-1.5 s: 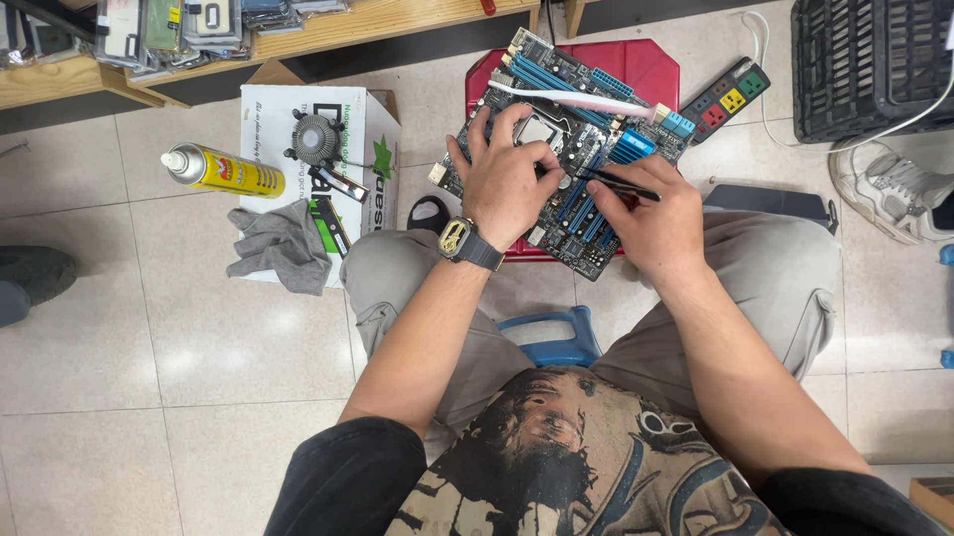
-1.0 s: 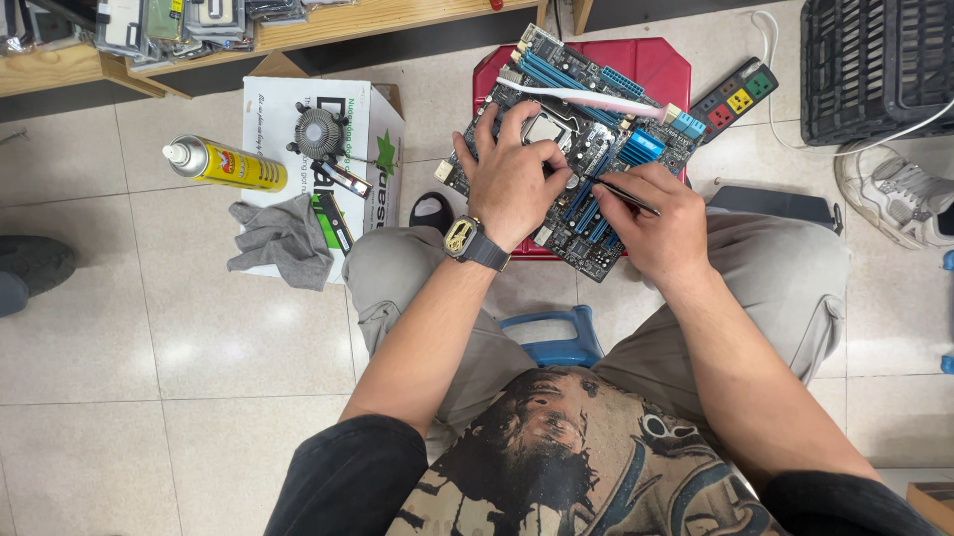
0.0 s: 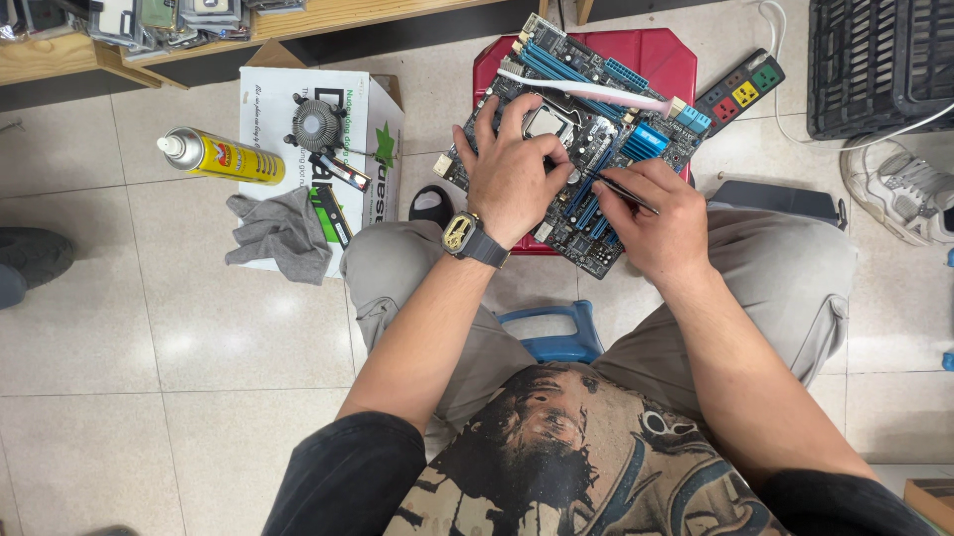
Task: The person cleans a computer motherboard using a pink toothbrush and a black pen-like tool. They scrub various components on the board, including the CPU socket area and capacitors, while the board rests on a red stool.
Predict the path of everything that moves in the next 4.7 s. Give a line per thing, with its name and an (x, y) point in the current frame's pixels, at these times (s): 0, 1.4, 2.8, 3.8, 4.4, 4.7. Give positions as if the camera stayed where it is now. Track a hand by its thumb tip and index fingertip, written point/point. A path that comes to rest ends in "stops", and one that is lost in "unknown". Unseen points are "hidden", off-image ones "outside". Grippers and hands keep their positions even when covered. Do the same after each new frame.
black pen-like tweezers: (625, 194) (626, 185) (661, 168) (638, 173) stops
left hand: (572, 169)/(562, 175) (573, 174)/(561, 174) (558, 162)/(559, 166) (562, 173)/(554, 178) (548, 166)/(555, 164) (552, 168)/(560, 160)
right hand: (599, 183)/(603, 175) (603, 176)/(603, 171) (622, 162)/(620, 167) (604, 174)/(600, 178) stops

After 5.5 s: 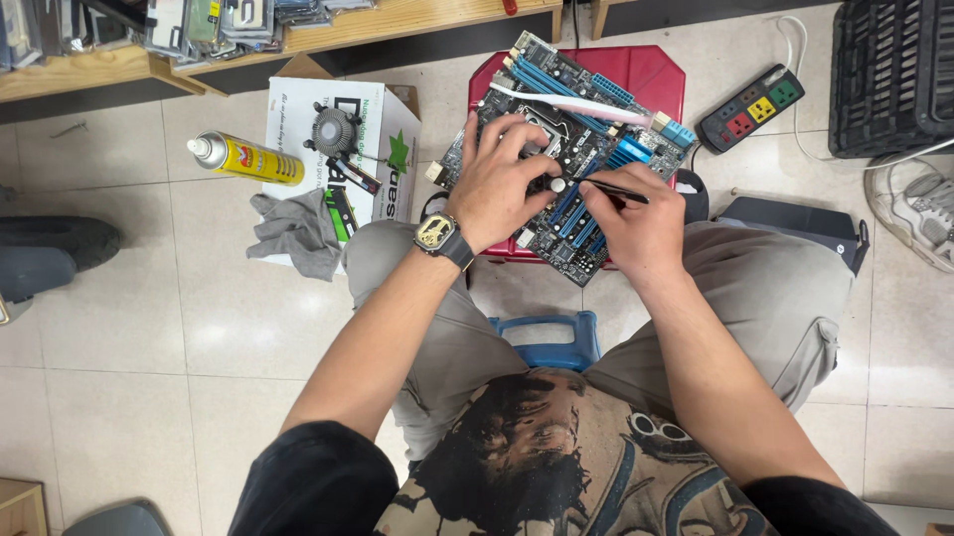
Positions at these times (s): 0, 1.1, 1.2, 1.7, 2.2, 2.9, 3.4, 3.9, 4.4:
black pen-like tweezers: (611, 189) (597, 171) (599, 173) (603, 173) (584, 200) (590, 196) (612, 196) stops
right hand: (587, 182)/(586, 177) (577, 172)/(582, 172) (579, 174)/(582, 174) (581, 178)/(584, 176) (569, 190)/(572, 193) (575, 191)/(576, 186) stops

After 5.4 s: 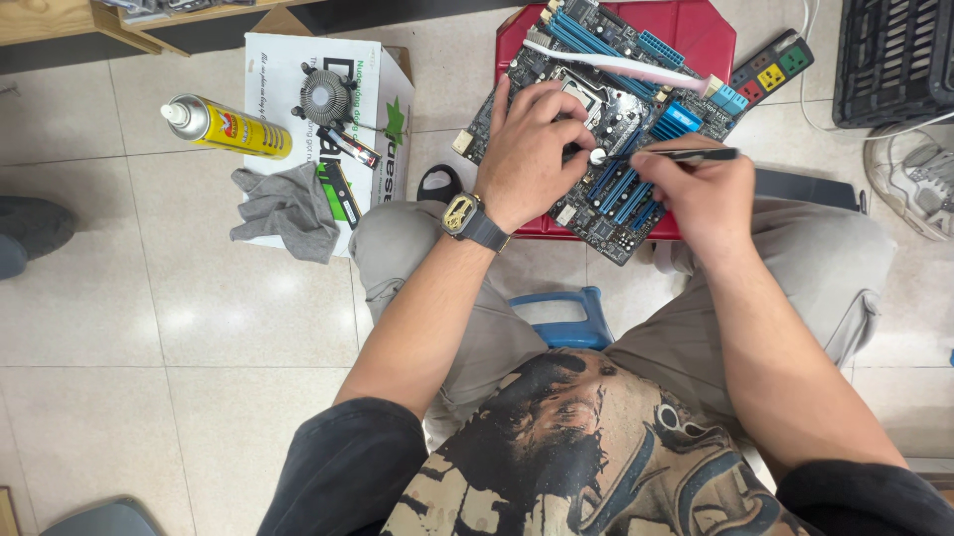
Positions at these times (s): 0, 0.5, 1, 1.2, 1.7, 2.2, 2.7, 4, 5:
black pen-like tweezers: (683, 155) (699, 144) (673, 157) (666, 159) (672, 156) (677, 154) (677, 151) (676, 149) (683, 142)
left hand: (589, 152)/(586, 155) (539, 127)/(552, 119) (603, 187)/(590, 160) (601, 188)/(588, 162) (601, 188)/(588, 162) (590, 173)/(599, 149) (595, 173)/(602, 153) (598, 161)/(599, 149) (598, 172)/(601, 157)
right hand: (636, 155)/(642, 166) (661, 135)/(661, 130) (648, 152)/(646, 144) (642, 156)/(641, 146) (642, 147)/(639, 147) (649, 148)/(643, 153) (646, 149)/(642, 154) (648, 147)/(643, 149) (653, 142)/(646, 150)

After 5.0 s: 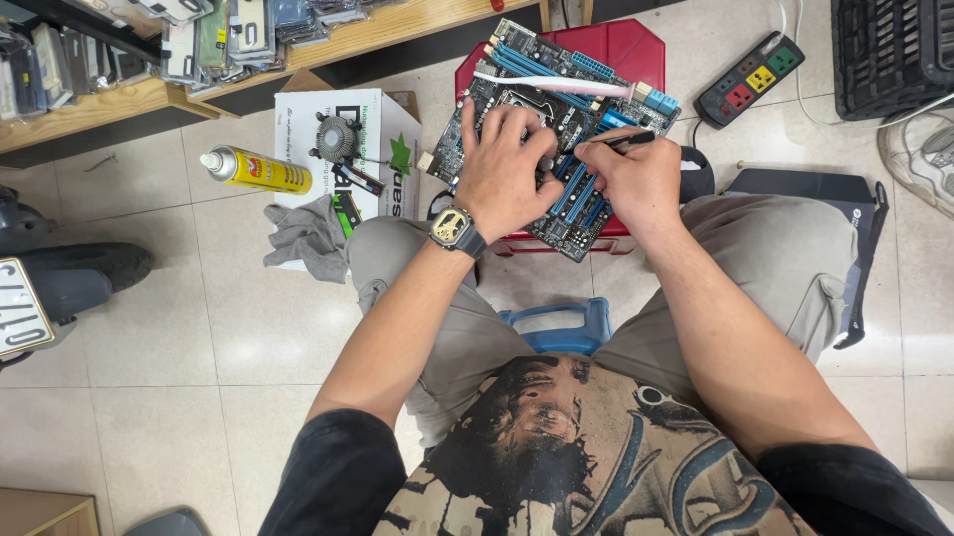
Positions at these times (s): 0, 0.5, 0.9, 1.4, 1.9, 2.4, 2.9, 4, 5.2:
black pen-like tweezers: (614, 143) (613, 143) (615, 143) (613, 143) (612, 143) (624, 151) (603, 167) (605, 164) (615, 152)
left hand: (545, 177)/(543, 163) (542, 177)/(542, 159) (547, 169)/(554, 158) (538, 162)/(543, 151) (552, 147)/(548, 150) (553, 156)/(549, 151) (553, 158)/(548, 159) (553, 153)/(554, 156) (538, 173)/(538, 166)
right hand: (588, 145)/(583, 153) (588, 147)/(583, 154) (580, 148)/(585, 160) (578, 146)/(583, 162) (578, 148)/(581, 158) (587, 149)/(591, 160) (573, 165)/(575, 168) (575, 162)/(576, 161) (587, 151)/(587, 145)

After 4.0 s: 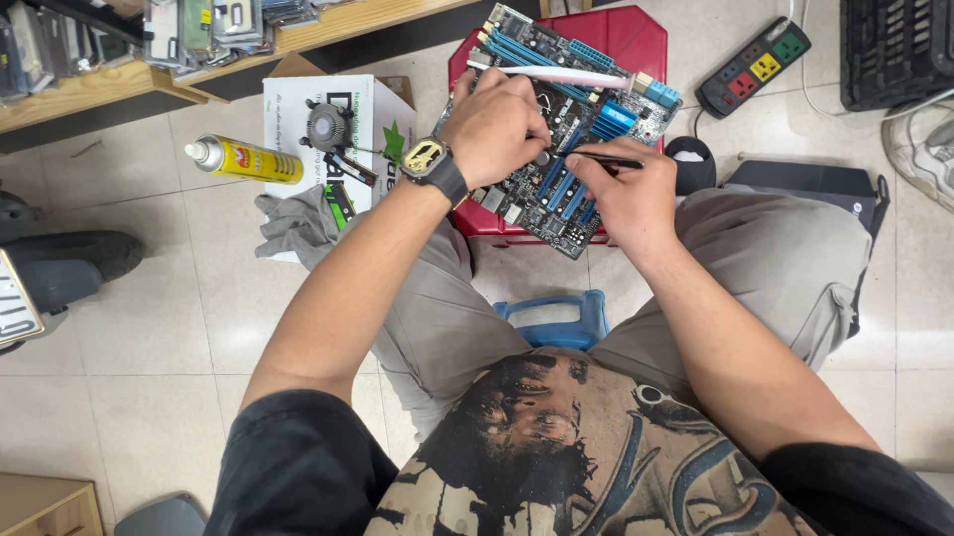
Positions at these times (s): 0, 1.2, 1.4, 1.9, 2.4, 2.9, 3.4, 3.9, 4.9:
black pen-like tweezers: (602, 158) (613, 146) (615, 143) (614, 144) (586, 166) (565, 193) stops
silver coin cell battery: (541, 158) (539, 172) stops
left hand: (549, 145)/(550, 149) (534, 166)/(533, 159) (534, 159)/(534, 149) (527, 179)/(532, 167) (522, 178)/(516, 175) (475, 121)/(474, 118) (472, 128)/(472, 126) stops
right hand: (571, 156)/(573, 155) (584, 145)/(584, 138) (585, 143)/(586, 135) (583, 145)/(584, 137) (566, 167)/(568, 162) (539, 194)/(551, 180) stops

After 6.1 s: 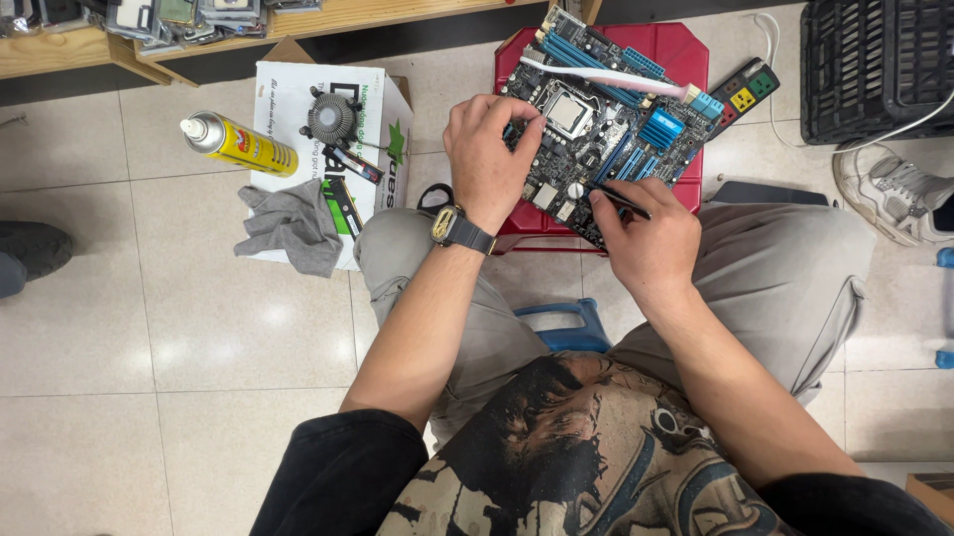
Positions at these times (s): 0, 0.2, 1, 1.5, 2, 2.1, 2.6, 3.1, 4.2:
black pen-like tweezers: (620, 199) (634, 193) (607, 195) (656, 198) (650, 186) (644, 177) (613, 192) (604, 188) (631, 165)
left hand: (540, 121)/(536, 120) (539, 121)/(535, 120) (538, 118)/(535, 116) (489, 168)/(486, 168) (454, 277)/(417, 249) (453, 264)/(418, 237) (386, 280)/(352, 260) (425, 254)/(394, 233) (429, 251)/(399, 229)
right hand: (598, 191)/(605, 187) (607, 186)/(615, 181) (598, 200)/(589, 188) (632, 212)/(631, 197) (627, 192)/(628, 179) (616, 185)/(621, 174) (595, 196)/(599, 197) (585, 196)/(610, 214) (617, 177)/(614, 181)

